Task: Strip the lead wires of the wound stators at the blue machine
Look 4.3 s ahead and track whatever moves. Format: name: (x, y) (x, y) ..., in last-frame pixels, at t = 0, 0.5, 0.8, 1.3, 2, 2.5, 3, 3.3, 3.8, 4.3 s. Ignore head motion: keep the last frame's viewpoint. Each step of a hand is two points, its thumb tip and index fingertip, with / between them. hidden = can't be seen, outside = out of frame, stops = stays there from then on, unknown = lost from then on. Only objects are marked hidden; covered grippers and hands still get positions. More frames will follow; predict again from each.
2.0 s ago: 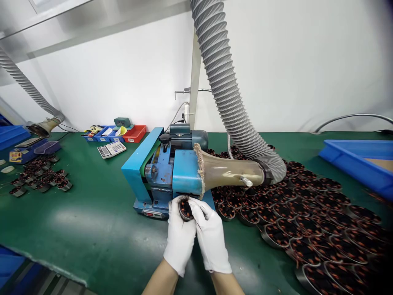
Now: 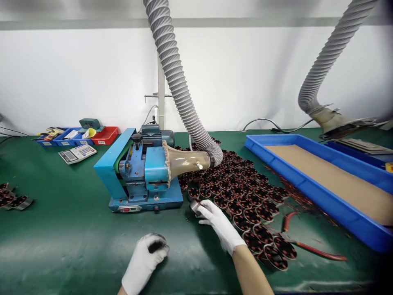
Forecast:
copper-wound stator: (198, 209) (170, 235) (172, 249) (162, 241) (162, 237) (159, 198) (160, 214) (166, 231) (161, 209) (161, 197)
left hand: (169, 248)/(168, 248) (185, 246)/(174, 217) (179, 263)/(178, 236) (168, 243)/(159, 224) (167, 241)/(161, 218) (166, 199)/(158, 189) (170, 214)/(160, 199) (172, 236)/(166, 215) (164, 210)/(159, 198) (166, 198)/(160, 189)
right hand: (199, 207)/(197, 209) (183, 229)/(181, 210) (188, 206)/(188, 220) (183, 213)/(185, 220) (182, 194)/(178, 191) (159, 189)/(156, 189) (161, 201)/(157, 202) (170, 203)/(169, 201) (157, 203)/(157, 196) (161, 190)/(158, 189)

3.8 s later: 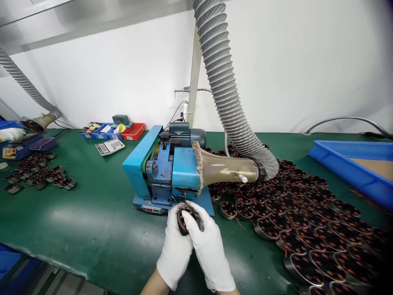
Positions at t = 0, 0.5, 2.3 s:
copper-wound stator: (187, 220) (187, 206) (191, 261)
left hand: (190, 222)/(184, 206) (193, 209)/(186, 196) (204, 271)/(189, 231)
right hand: (183, 213)/(183, 204) (189, 199)/(184, 196) (195, 231)/(193, 233)

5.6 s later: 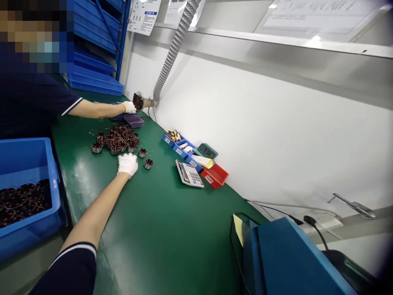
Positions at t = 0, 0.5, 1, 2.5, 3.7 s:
left hand: (141, 165)/(138, 159) (157, 177)/(155, 170) unknown

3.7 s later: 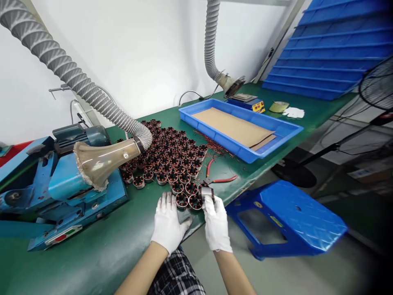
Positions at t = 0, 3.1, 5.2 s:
left hand: (190, 217)/(174, 194) (195, 246)/(201, 228) (269, 197)/(264, 176)
right hand: (207, 196)/(205, 196) (215, 177)/(219, 173) unknown

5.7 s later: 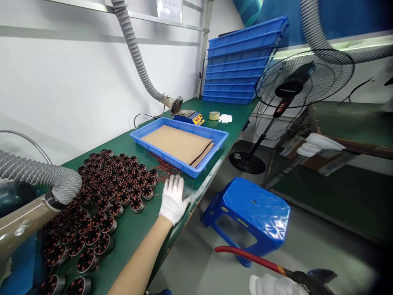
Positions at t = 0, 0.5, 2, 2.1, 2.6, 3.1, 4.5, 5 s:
copper-wound stator: (79, 288) (79, 288) outside outside outside outside outside outside
red-handled cutting pliers: hidden (211, 228) (69, 256) stops
left hand: (190, 197)/(184, 180) (180, 191)/(177, 178) outside outside outside outside outside outside

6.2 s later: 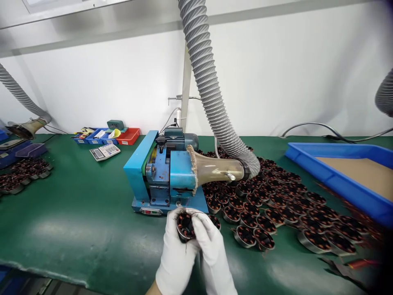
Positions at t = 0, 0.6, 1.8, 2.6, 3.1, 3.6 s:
copper-wound stator: (186, 226) (183, 201) (185, 245) (185, 202) (166, 243) (71, 196)
left hand: (196, 232)/(184, 212) (189, 206)/(183, 194) (196, 252)/(184, 230) (191, 206)/(185, 195) (172, 256)/(167, 228) unknown
right hand: (191, 218)/(186, 213) (185, 197)/(181, 196) (215, 202)/(212, 197) (181, 201)/(181, 194) (203, 245)/(198, 230) (211, 237)/(211, 231)

